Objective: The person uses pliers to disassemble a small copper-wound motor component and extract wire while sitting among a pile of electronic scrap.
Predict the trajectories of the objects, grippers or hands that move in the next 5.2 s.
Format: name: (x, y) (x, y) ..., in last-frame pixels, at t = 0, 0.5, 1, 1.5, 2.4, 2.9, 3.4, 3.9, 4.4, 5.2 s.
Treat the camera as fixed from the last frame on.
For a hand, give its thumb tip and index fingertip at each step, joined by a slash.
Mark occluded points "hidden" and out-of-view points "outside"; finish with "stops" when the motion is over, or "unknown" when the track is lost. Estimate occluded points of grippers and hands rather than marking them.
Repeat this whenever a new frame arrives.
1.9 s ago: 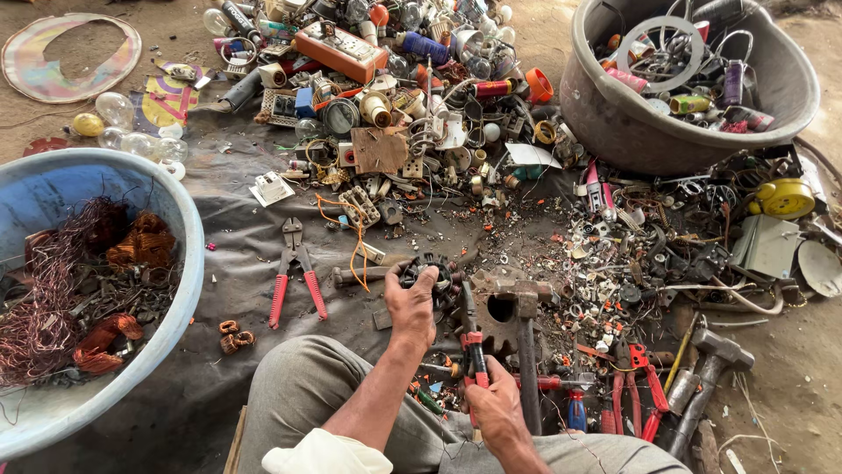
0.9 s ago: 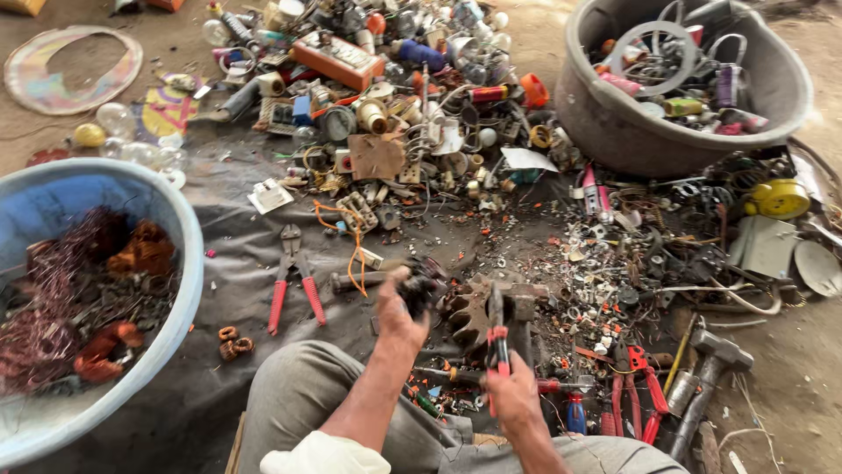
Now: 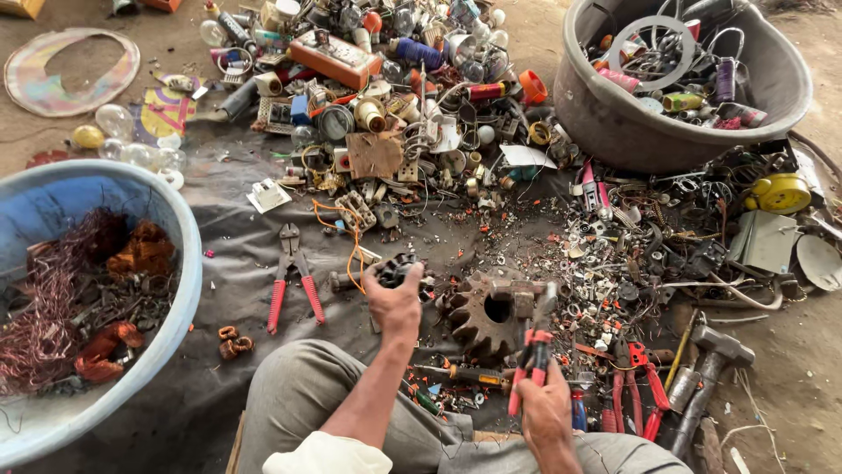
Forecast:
red and black handled pliers: (537, 340) (471, 344) (463, 362) (471, 356) (483, 359) (517, 346) (461, 366) (460, 338) (464, 350) (489, 331)
small black copper-wound motor stator: (400, 275) (409, 276) (406, 280) (408, 282) (403, 278) (426, 283) (397, 268) (403, 270) (403, 273) (417, 281)
left hand: (417, 269)/(386, 269) (425, 265)/(399, 263) (404, 263)/(381, 267) (419, 272)/(394, 272) (387, 258)/(393, 254) (416, 266)/(410, 261) (416, 258)/(386, 256) (422, 263)/(395, 260) (406, 260)/(387, 258) (422, 269)/(406, 265)
right hand: (519, 384)/(523, 357) (472, 390)/(474, 381) (472, 406)/(470, 393) (478, 398)/(472, 375) (477, 410)/(472, 374) (503, 390)/(505, 362) (471, 418)/(462, 398) (466, 384)/(465, 376) (467, 399)/(468, 392) (476, 378)/(480, 361)

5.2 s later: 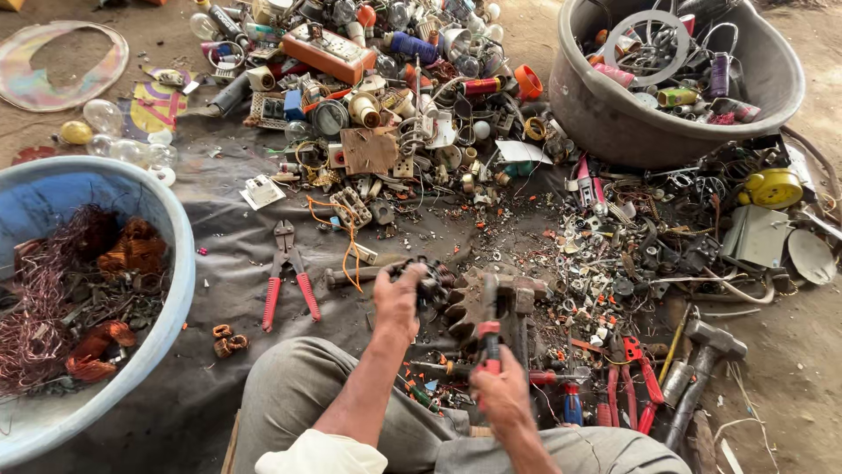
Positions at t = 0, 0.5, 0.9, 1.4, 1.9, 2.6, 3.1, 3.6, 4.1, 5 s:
red and black handled pliers: (489, 330) (488, 332) (507, 355) (462, 349) (463, 339) (500, 328) (516, 326) (512, 341) (530, 365) (527, 360)
small black copper-wound motor stator: (417, 280) (422, 285) (387, 270) (399, 267) (420, 280) (420, 281) (435, 289) (408, 281) (397, 268) (386, 267)
left hand: (422, 268)/(406, 264) (410, 262)/(413, 259) (384, 256)/(365, 262) (408, 259)/(381, 255) (409, 266)/(393, 266) (431, 275)/(412, 272) (429, 276)/(419, 274) (393, 261)/(395, 257) (390, 260)/(380, 261) (400, 256)/(371, 254)
right hand: (476, 378)/(480, 360) (476, 372)/(478, 357) (490, 399)/(494, 379) (466, 402)/(458, 381) (458, 385)/(458, 375) (482, 368)/(488, 356) (493, 364)/(504, 333) (496, 378)/(500, 366) (503, 408)/(515, 400) (503, 406)/(513, 393)

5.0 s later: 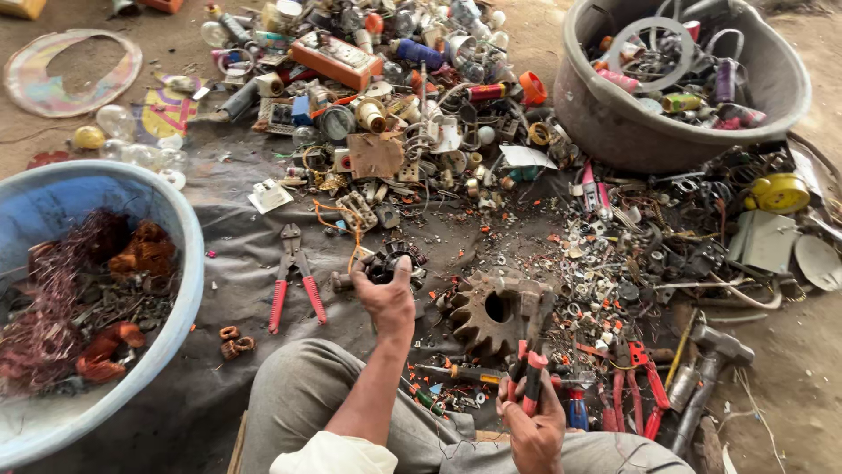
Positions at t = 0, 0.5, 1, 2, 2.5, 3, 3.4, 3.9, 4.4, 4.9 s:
red and black handled pliers: (531, 359) (480, 382) (553, 341) (502, 354) (499, 350) (499, 351) (490, 350) stops
small black copper-wound motor stator: (392, 267) (381, 263) (409, 273) (421, 271) (429, 272) (430, 272) (435, 274) stops
left hand: (406, 257)/(377, 255) (400, 253)/(363, 257) (395, 257)/(402, 250) (431, 268)/(406, 248) (436, 276)/(413, 249) (443, 275)/(418, 252) (448, 278)/(423, 254) stops
right hand: (508, 405)/(518, 392) (480, 426)/(479, 410) (525, 384)/(536, 361) (511, 404)/(508, 380) (506, 396)/(498, 370) (507, 404)/(500, 381) (505, 414)/(478, 353) (508, 413)/(496, 383) stops

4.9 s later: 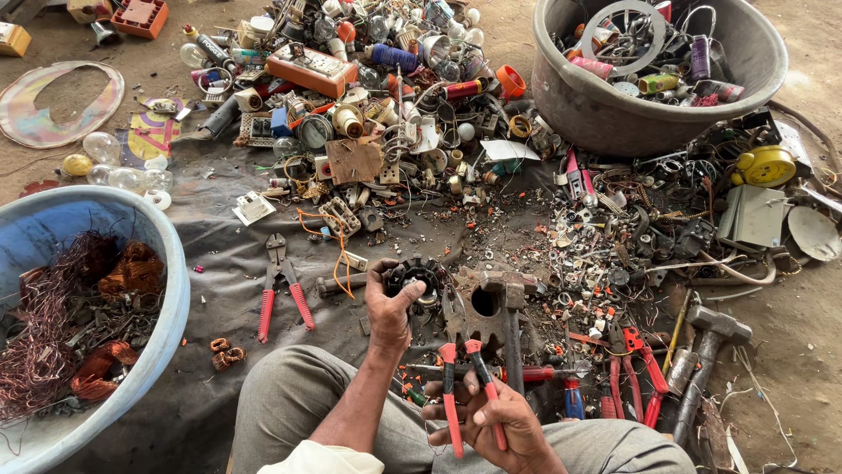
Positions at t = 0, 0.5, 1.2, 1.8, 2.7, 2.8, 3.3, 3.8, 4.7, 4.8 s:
red and black handled pliers: (462, 350) (489, 344) (493, 337) (474, 344) (469, 355) (469, 354) (458, 362) (464, 370) (521, 330) (519, 336)
small black copper-wound motor stator: (412, 283) (422, 285) (436, 307) (430, 298) (411, 281) (412, 280) (405, 293) (377, 286) (411, 308) (380, 298)
left hand: (420, 286)/(396, 263) (428, 291)/(409, 261) (431, 313)/(429, 274) (440, 302)/(424, 278) (421, 285)/(401, 262) (423, 286)/(403, 262) (408, 261)/(400, 262) (370, 261)/(368, 273) (400, 274)/(405, 280) (367, 270)/(368, 282)
right hand: (483, 418)/(472, 390) (499, 412)/(500, 382) (520, 392)/(512, 369) (492, 397)/(484, 377) (483, 410)/(473, 394) (478, 409)/(476, 392) (479, 416)/(467, 388) (486, 429)/(464, 384) (507, 371)/(513, 347) (505, 379)/(510, 366)

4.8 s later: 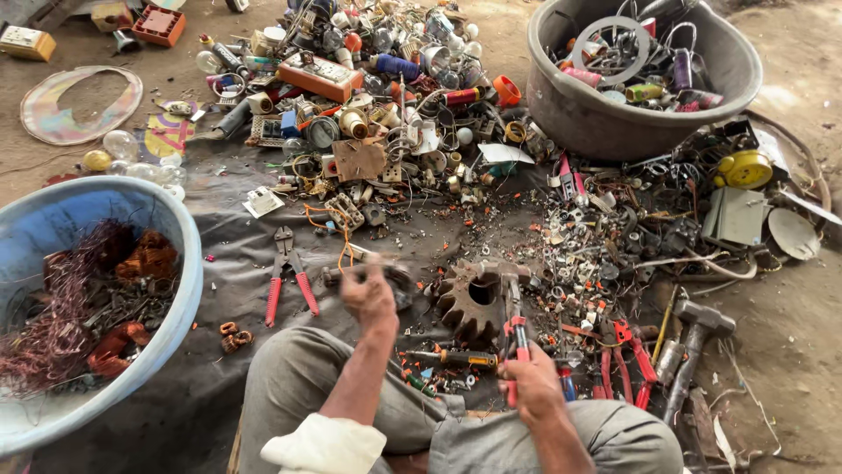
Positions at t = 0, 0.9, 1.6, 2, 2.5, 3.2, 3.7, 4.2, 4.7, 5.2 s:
red and black handled pliers: (516, 324) (512, 321) (652, 330) (493, 320) (480, 307) (470, 309) (494, 301) (517, 296) (486, 321) (473, 318)
small black copper-wound motor stator: (385, 286) (390, 302) (418, 263) (413, 266) (417, 264) (413, 263) (441, 263) (435, 267) (408, 255) (423, 263)
left hand: (375, 259)/(375, 271) (359, 280)/(373, 307) (414, 237)/(374, 234) (408, 232)/(394, 246) (409, 232)/(402, 251) (410, 236)/(399, 252) (445, 238)/(434, 244) (429, 234)/(423, 239) (412, 231)/(397, 243) (425, 238)/(413, 248)
right hand: (502, 364)/(507, 352) (511, 362)/(509, 353) (616, 404)/(614, 345) (492, 363)/(489, 341) (487, 337)/(482, 323) (475, 337)/(472, 323) (491, 339)/(484, 319) (509, 335)/(506, 321) (499, 362)/(491, 347) (480, 360)/(467, 334)

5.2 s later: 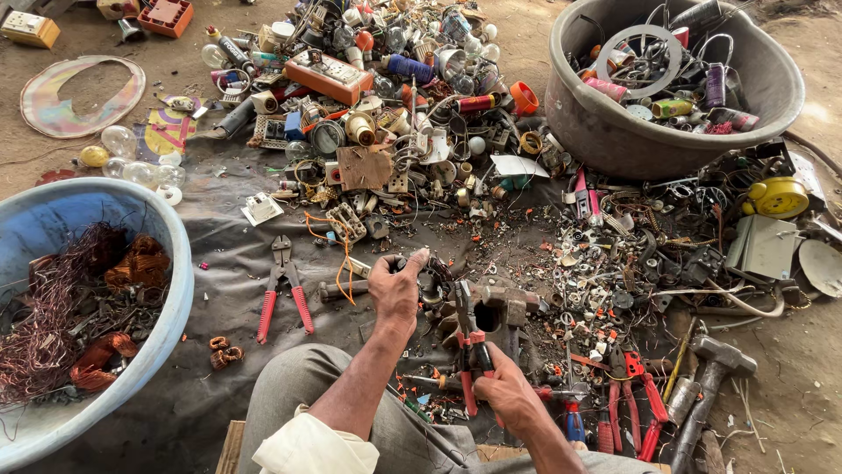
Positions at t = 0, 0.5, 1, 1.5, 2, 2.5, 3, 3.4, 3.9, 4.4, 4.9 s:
red and black handled pliers: (472, 340) (472, 340) (477, 345) (483, 355) (514, 331) (477, 372) (563, 337) (519, 351) (470, 350) (473, 352) (503, 341)
small black copper-wound motor stator: (421, 279) (419, 276) (407, 272) (399, 260) (433, 283) (380, 270) (436, 297) (398, 270) (430, 281) (431, 286) (455, 300)
left hand: (424, 254)/(411, 263) (430, 258)/(412, 262) (402, 248)/(393, 258) (412, 241)/(390, 246) (422, 251)/(417, 249) (375, 239)/(364, 260) (443, 269)/(438, 263) (389, 243)/(380, 256) (426, 254)/(414, 262) (433, 262)/(419, 271) (459, 279)/(455, 277)
right hand: (478, 386)/(465, 356) (479, 390)/(464, 348) (482, 391)/(470, 346) (485, 405)/(468, 358) (500, 375)/(504, 339) (485, 420)/(471, 379) (542, 376)/(546, 347) (511, 396)/(506, 368) (467, 396)/(459, 360) (465, 389)/(463, 362) (481, 368)/(486, 344)

